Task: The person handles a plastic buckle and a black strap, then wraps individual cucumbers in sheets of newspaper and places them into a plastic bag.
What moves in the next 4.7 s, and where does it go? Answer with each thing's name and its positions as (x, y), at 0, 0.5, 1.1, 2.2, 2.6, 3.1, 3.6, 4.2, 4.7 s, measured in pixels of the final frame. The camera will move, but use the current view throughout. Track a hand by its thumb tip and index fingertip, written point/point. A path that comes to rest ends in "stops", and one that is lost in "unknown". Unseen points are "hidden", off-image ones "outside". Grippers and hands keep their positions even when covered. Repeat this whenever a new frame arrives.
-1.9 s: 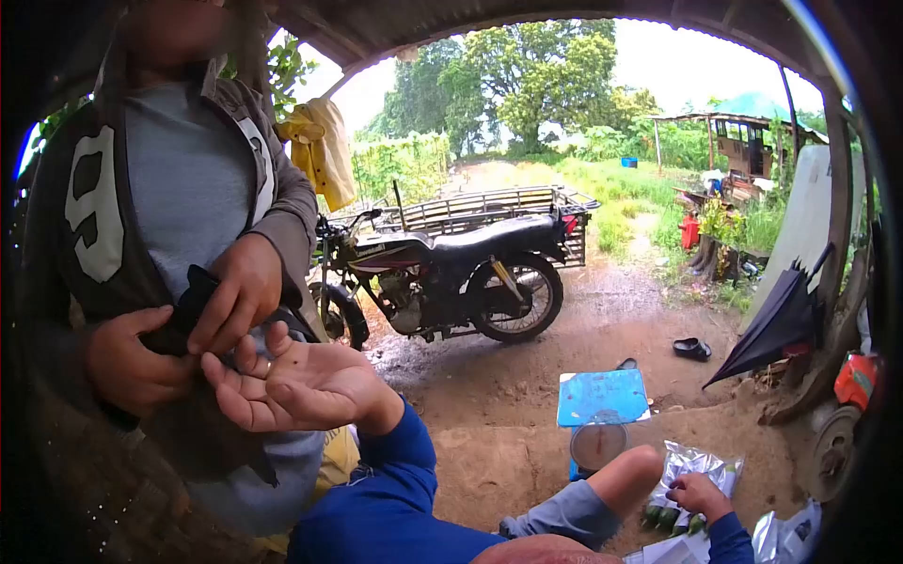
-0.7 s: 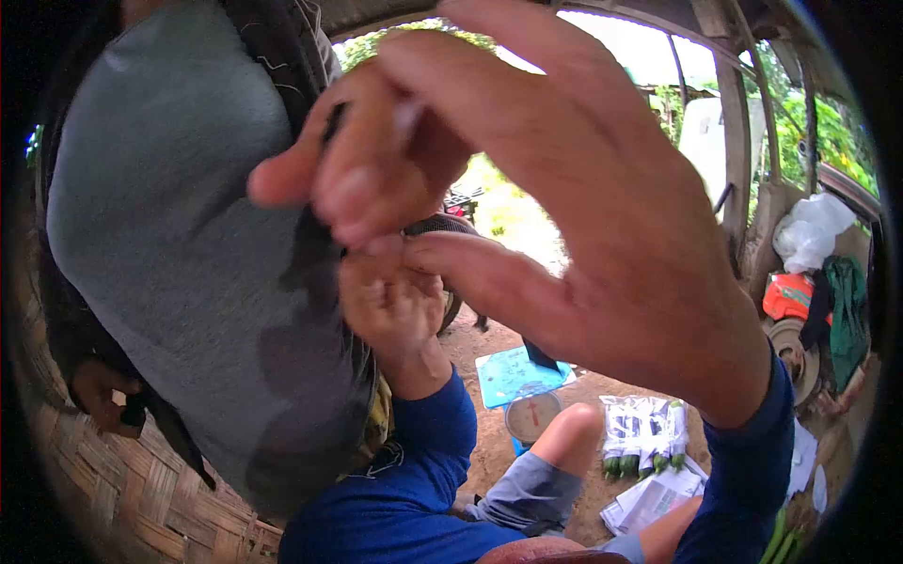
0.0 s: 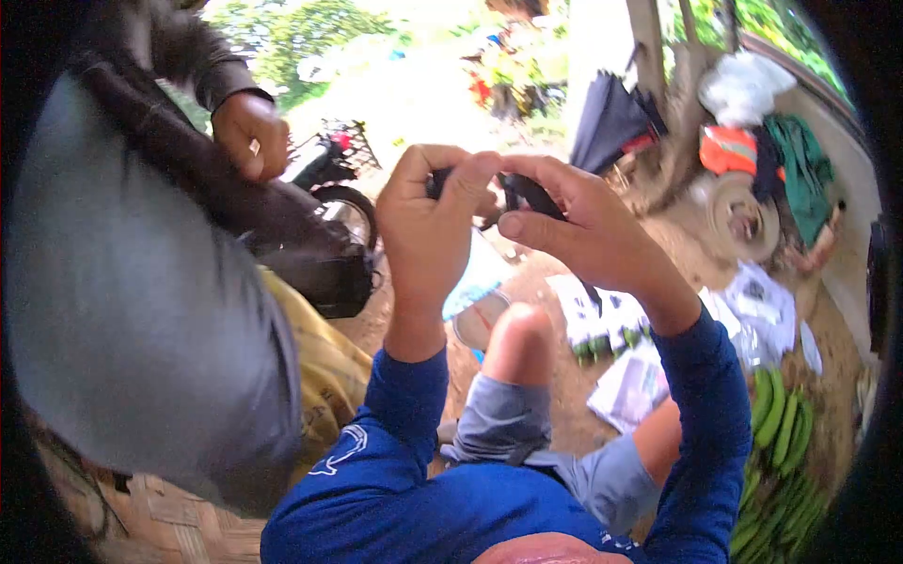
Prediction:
black mesh bag strap with plastic buckle: (519, 189) (580, 245) (554, 265) (538, 254) (546, 255) (581, 279) (585, 289) (576, 294) (575, 300)
left hand: (487, 154)/(470, 164) (550, 254)/(550, 239) (533, 286)/(535, 254) (531, 246)/(540, 232) (542, 256)/(538, 236) (558, 273)/(551, 248) (569, 283)/(566, 268) (564, 291)/(563, 276) (576, 318)/(568, 291)
right hand: (509, 223)/(502, 170) (613, 235)/(596, 268) (590, 254)/(578, 288) (567, 256)/(561, 252) (562, 261)/(557, 258) (589, 284)/(573, 270) (599, 291)/(587, 281) (589, 298)/(582, 279) (590, 299)/(582, 288)

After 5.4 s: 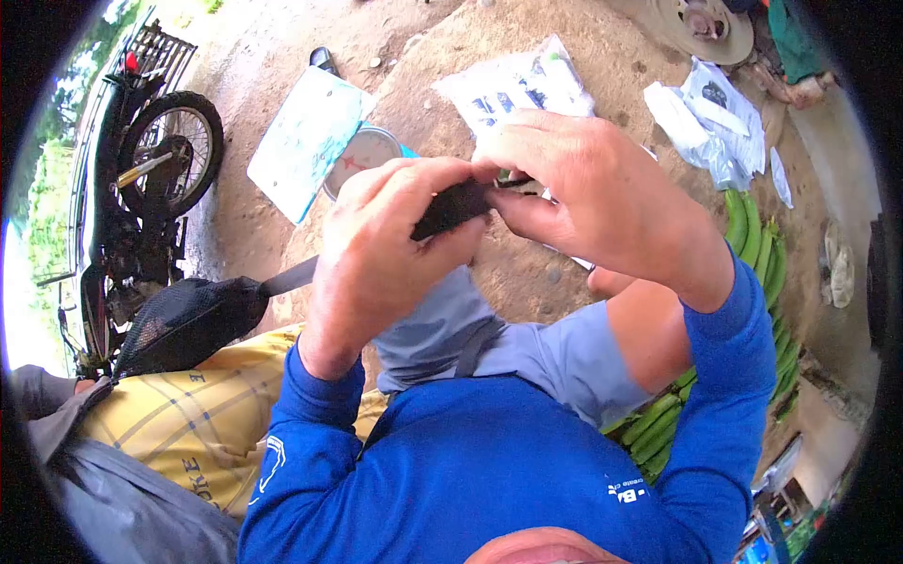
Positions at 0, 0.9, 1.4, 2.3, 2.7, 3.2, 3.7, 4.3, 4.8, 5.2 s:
black mesh bag strap with plastic buckle: (460, 203) (402, 221) (421, 219) (396, 192) (378, 188) (387, 188) (392, 189) (371, 164) (378, 167) (378, 168)
left hand: (471, 220)/(461, 172) (422, 236)/(415, 196) (443, 232)/(435, 196) (418, 211)/(408, 164) (407, 203)/(383, 158) (411, 204)/(389, 160) (412, 210)/(395, 160) (395, 194)/(348, 155) (406, 211)/(358, 149) (364, 209)/(339, 178)
right hand: (509, 203)/(496, 172) (461, 235)/(451, 215) (457, 235)/(454, 213) (439, 216)/(434, 195) (422, 207)/(421, 191) (452, 202)/(420, 175) (446, 210)/(442, 191) (416, 162)/(390, 97) (408, 157)/(391, 123) (417, 164)/(394, 123)

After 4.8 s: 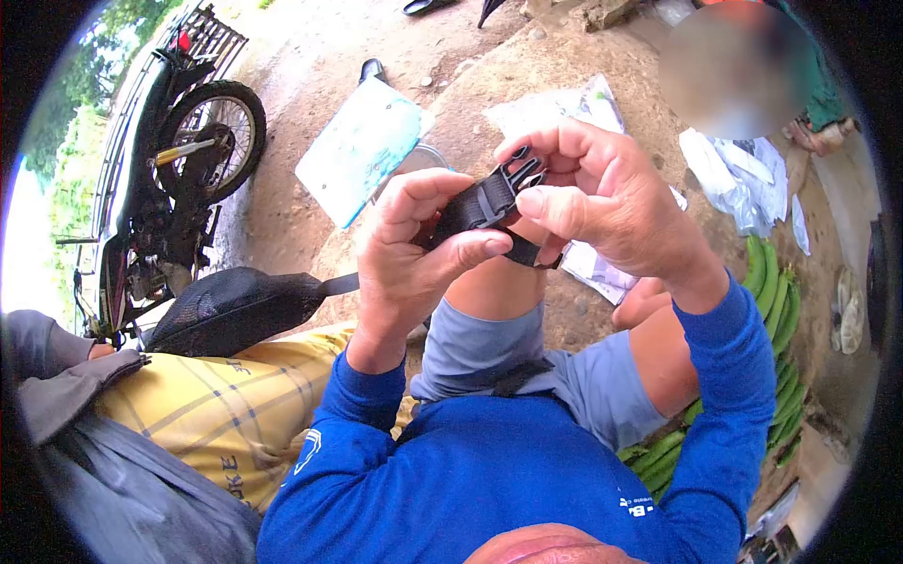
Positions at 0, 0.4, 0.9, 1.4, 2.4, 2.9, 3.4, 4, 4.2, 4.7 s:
black mesh bag strap with plastic buckle: (488, 199) (487, 199) (483, 200) (508, 204) (499, 185) (491, 182) (492, 168) (499, 181) (500, 176) (495, 181)
left hand: (501, 240)/(465, 177) (466, 232)/(445, 201) (474, 223)/(455, 203) (492, 200)/(488, 187) (491, 200)/(476, 171) (489, 206)/(470, 175) (464, 181)/(485, 202) (475, 195)/(494, 207) (495, 208)/(499, 206) (477, 192)/(485, 194)
right hand: (528, 198)/(504, 162) (529, 203)/(505, 162) (522, 213)/(493, 174) (518, 194)/(513, 181) (529, 169)/(521, 168) (508, 147)/(496, 164) (534, 126)/(511, 138) (545, 163)/(526, 152) (532, 162)/(515, 154) (526, 172)/(503, 146)

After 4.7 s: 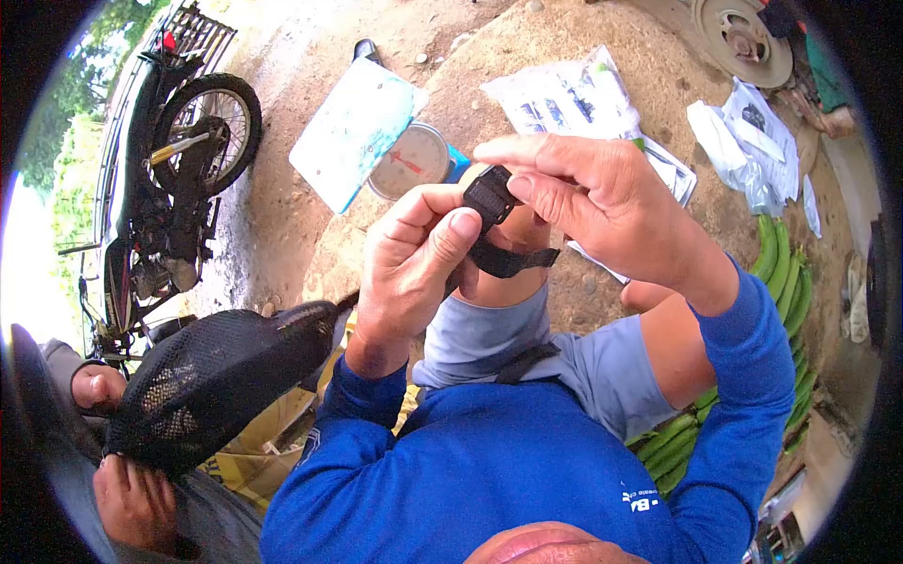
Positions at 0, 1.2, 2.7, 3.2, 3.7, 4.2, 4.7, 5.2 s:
black mesh bag strap with plastic buckle: (488, 196) (476, 184) (497, 166) (518, 192) (541, 149) (566, 176) (599, 213) (600, 240)
left hand: (468, 209)/(479, 207) (478, 223)/(474, 200) (515, 185)/(478, 136) (530, 206)/(508, 152) (548, 164)/(523, 110) (566, 198)/(565, 129) (605, 240)/(596, 155) (582, 282)/(581, 163)
right hand: (524, 188)/(497, 155) (509, 204)/(504, 186) (539, 189)/(548, 158) (568, 223)/(573, 200) (586, 175)/(603, 153) (613, 209)/(609, 166) (654, 221)/(625, 193) (656, 227)/(632, 230)

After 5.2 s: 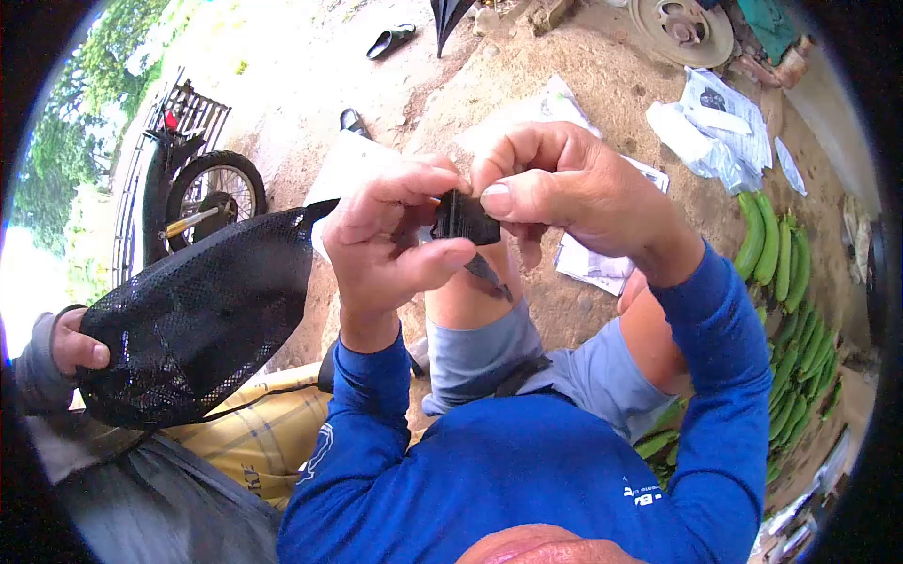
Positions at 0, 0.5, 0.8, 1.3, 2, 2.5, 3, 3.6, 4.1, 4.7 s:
black mesh bag strap with plastic buckle: (466, 219) (473, 212) (479, 198) (485, 204) (485, 187) (491, 181) (489, 189) (473, 258) (469, 286) (467, 347)
left hand: (472, 252)/(441, 176) (468, 223)/(461, 167) (446, 203)/(462, 150) (455, 181)/(474, 156) (464, 189)/(470, 149) (454, 180)/(470, 144) (478, 243)/(487, 152) (453, 287)/(478, 230) (485, 323)/(480, 272) (480, 362)/(484, 326)
right hand: (488, 196)/(491, 207) (504, 222)/(501, 228) (510, 175)/(505, 197) (489, 189)/(529, 210) (508, 166)/(490, 171) (511, 159)/(502, 166) (507, 165)/(503, 183) (482, 249)/(517, 264) (496, 296)/(503, 309) (496, 357)/(534, 351)

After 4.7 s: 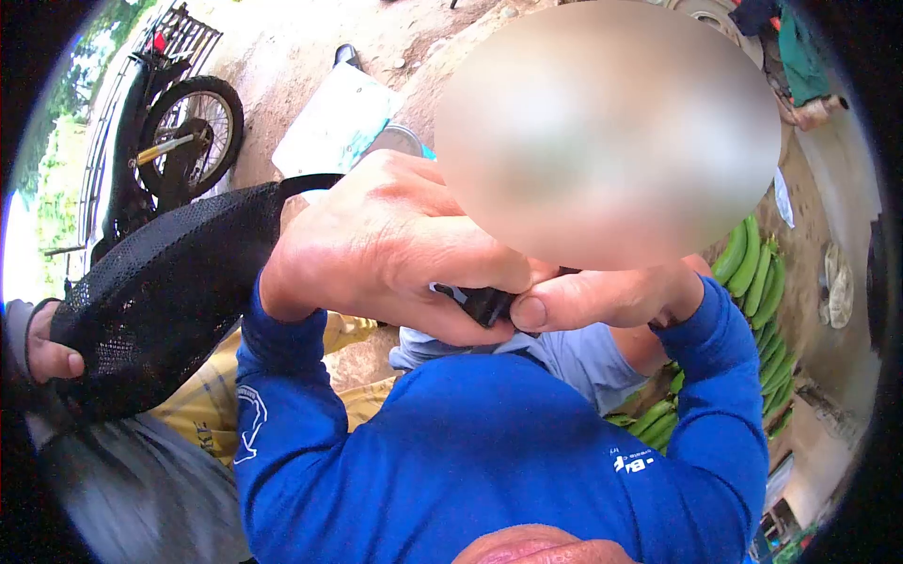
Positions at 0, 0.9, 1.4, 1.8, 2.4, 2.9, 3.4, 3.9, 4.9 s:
black mesh bag strap with plastic buckle: (483, 303) (454, 249) (460, 299) (465, 336) (472, 395) (574, 291) (487, 234) (470, 202) (443, 203)
left hand: (489, 322)/(513, 282) (270, 120)/(315, 103) (347, 172)/(354, 144) (431, 371)/(404, 366) (367, 330)/(350, 332) (526, 284)/(538, 281) (460, 244)/(438, 243) (369, 241)/(330, 189) (396, 224)/(374, 224)
right hand: (518, 319)/(558, 318) (487, 257)/(495, 254) (535, 193)/(527, 134) (398, 322)/(392, 290) (465, 378)/(436, 368) (609, 254)/(541, 232) (577, 314)/(527, 183) (546, 167)/(476, 152) (509, 247)/(512, 185)

